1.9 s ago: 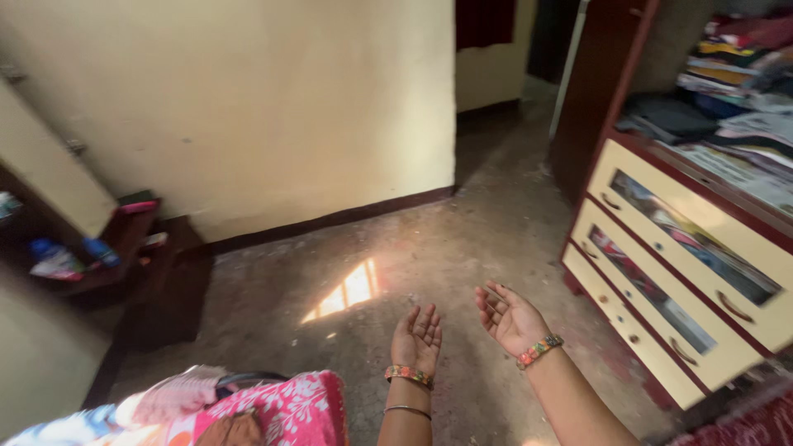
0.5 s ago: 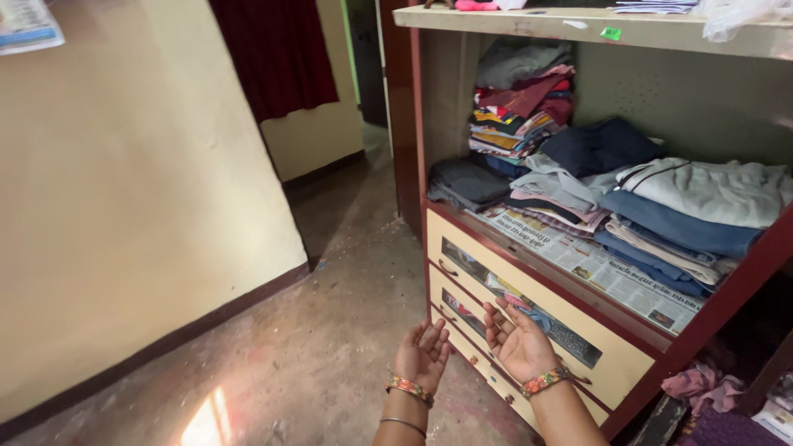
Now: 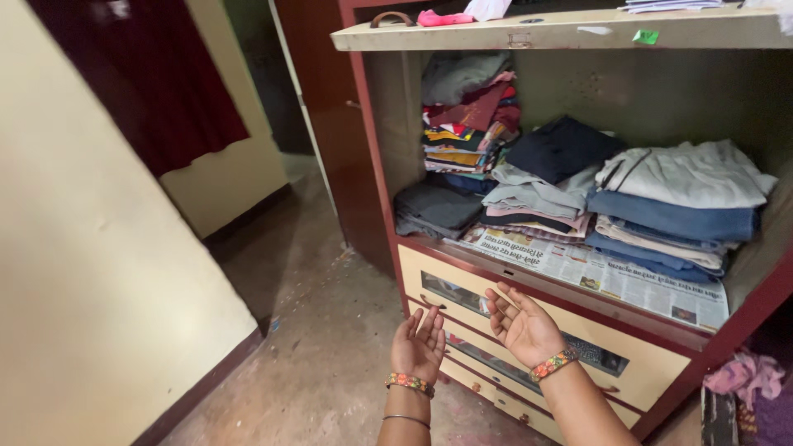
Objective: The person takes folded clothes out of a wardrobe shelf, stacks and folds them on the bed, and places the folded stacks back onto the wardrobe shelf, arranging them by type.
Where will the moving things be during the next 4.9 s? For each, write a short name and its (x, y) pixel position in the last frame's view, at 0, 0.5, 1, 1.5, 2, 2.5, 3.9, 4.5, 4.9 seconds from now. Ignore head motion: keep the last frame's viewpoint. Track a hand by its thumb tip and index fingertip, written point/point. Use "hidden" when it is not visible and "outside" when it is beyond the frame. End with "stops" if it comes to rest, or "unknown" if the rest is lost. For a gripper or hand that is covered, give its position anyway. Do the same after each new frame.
folded light grey shorts with black stripes: (688, 173) (688, 173) (688, 173) (688, 173) (688, 173) (688, 173) (677, 185) stops
left hand: (409, 319)/(421, 309) (429, 294)/(441, 288) (452, 253)/(461, 249) (486, 231)/(494, 229) (562, 211)/(567, 207) (601, 203)/(612, 187) (592, 249)/(607, 199) stops
right hand: (514, 292)/(500, 288) (528, 272)/(515, 266) (560, 237)/(548, 234) (616, 202)/(614, 195) (609, 222)/(622, 204) (612, 242)/(620, 208) (626, 204)/(642, 171) (628, 197)/(642, 176) (642, 187)/(658, 179)

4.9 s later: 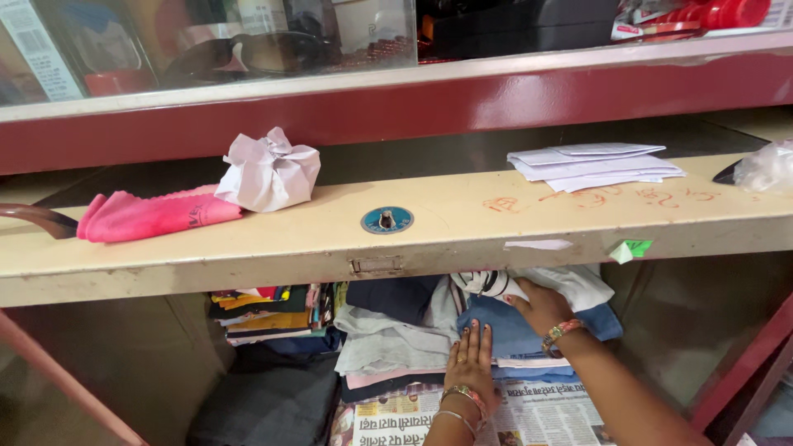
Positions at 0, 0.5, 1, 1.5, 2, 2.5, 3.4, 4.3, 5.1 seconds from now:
folded light grey shorts with black stripes: (535, 282) (540, 307) (541, 314) (538, 336) (533, 348) (521, 366) (525, 370) (524, 370) (517, 362)
left hand: (497, 395)/(483, 326) (498, 393)/(481, 340) (499, 401)/(482, 344) (452, 350)/(475, 356) (483, 389)/(476, 364) (478, 413)/(469, 387) (476, 412)/(471, 389) (473, 409)/(467, 390) (481, 420)/(456, 392)
right hand: (508, 297)/(514, 281) (518, 353)/(522, 329) (526, 367)/(528, 337) (520, 400)/(525, 366) (525, 419)/(525, 374) (543, 350)/(562, 309) (519, 379)/(512, 346) (544, 324)/(553, 302) (550, 310)/(565, 283)

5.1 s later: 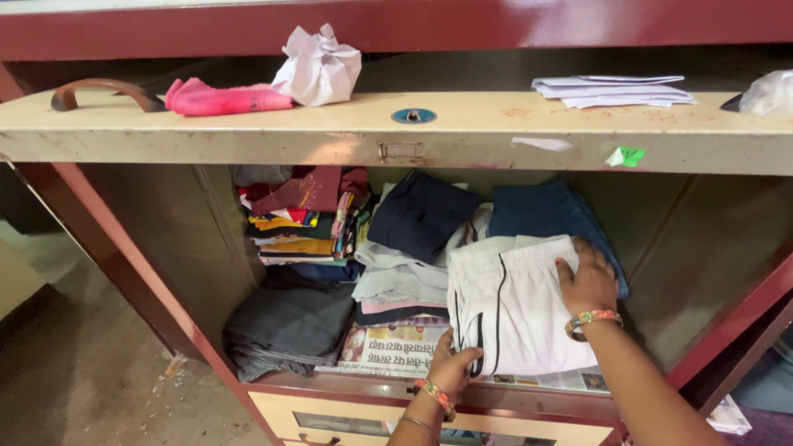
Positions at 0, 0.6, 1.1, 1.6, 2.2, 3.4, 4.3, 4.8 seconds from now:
folded light grey shorts with black stripes: (520, 307) (523, 306) (523, 306) (524, 309) (507, 328) (485, 392) outside outside
left hand: (478, 351)/(459, 328) (462, 350)/(460, 332) (486, 348)/(475, 346) (480, 334)/(479, 333) (439, 337)/(446, 327) (388, 444)/(400, 413) outside outside
right hand: (559, 263)/(578, 240) (501, 299)/(513, 258) (501, 301)/(512, 259) (575, 326)/(606, 307) (577, 352)/(552, 347) (539, 391)/(511, 369) outside outside

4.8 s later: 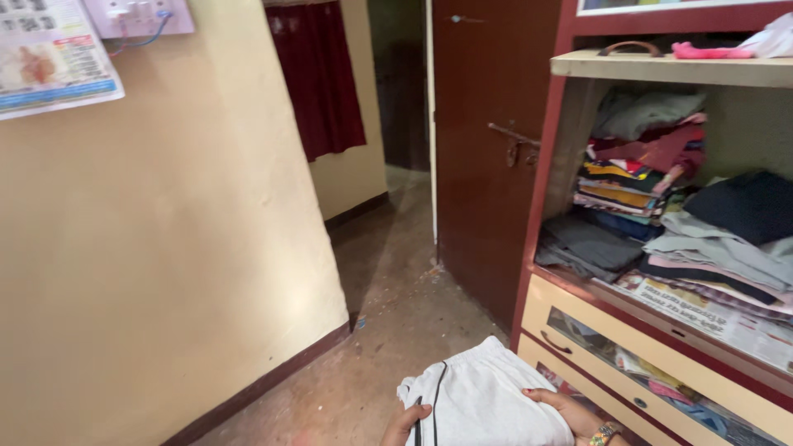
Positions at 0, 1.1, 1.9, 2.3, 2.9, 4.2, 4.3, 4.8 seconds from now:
folded light grey shorts with black stripes: (483, 403) outside outside hidden hidden hidden hidden hidden
left hand: (425, 409)/(430, 380) outside unknown
right hand: (529, 393)/(512, 399) outside outside unknown

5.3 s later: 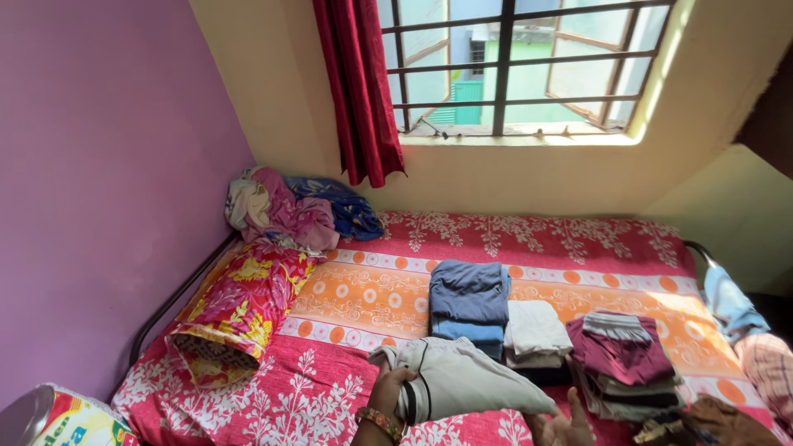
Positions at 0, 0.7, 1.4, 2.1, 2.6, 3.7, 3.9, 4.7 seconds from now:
folded light grey shorts with black stripes: (461, 378) (449, 334) (450, 315) (485, 301) (474, 259) (464, 282) stops
left hand: (411, 374)/(405, 350) (414, 327)/(403, 309) (406, 299)/(414, 292) (445, 300)/(443, 298) (438, 269)/(424, 247) (426, 292)/(413, 286) (428, 293)/(421, 291) (508, 341)/(499, 334)
right hand: (566, 385)/(520, 386) (504, 327)/(472, 330) (484, 317)/(483, 317) (507, 300)/(503, 300) (499, 276)/(499, 275) (492, 289)/(487, 287) (502, 296)/(496, 295) (610, 388)/(604, 380)

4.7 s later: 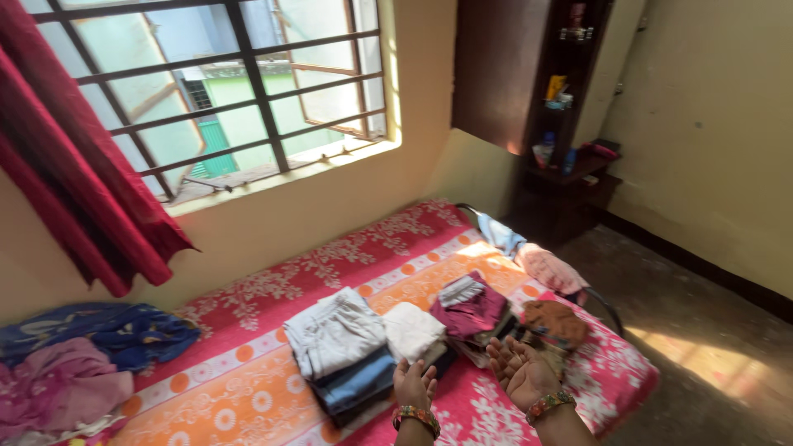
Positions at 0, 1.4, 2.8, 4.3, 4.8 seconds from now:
left hand: (419, 361)/(404, 359) (666, 333)/(653, 323) outside outside unknown
right hand: (518, 344)/(510, 341) outside outside unknown

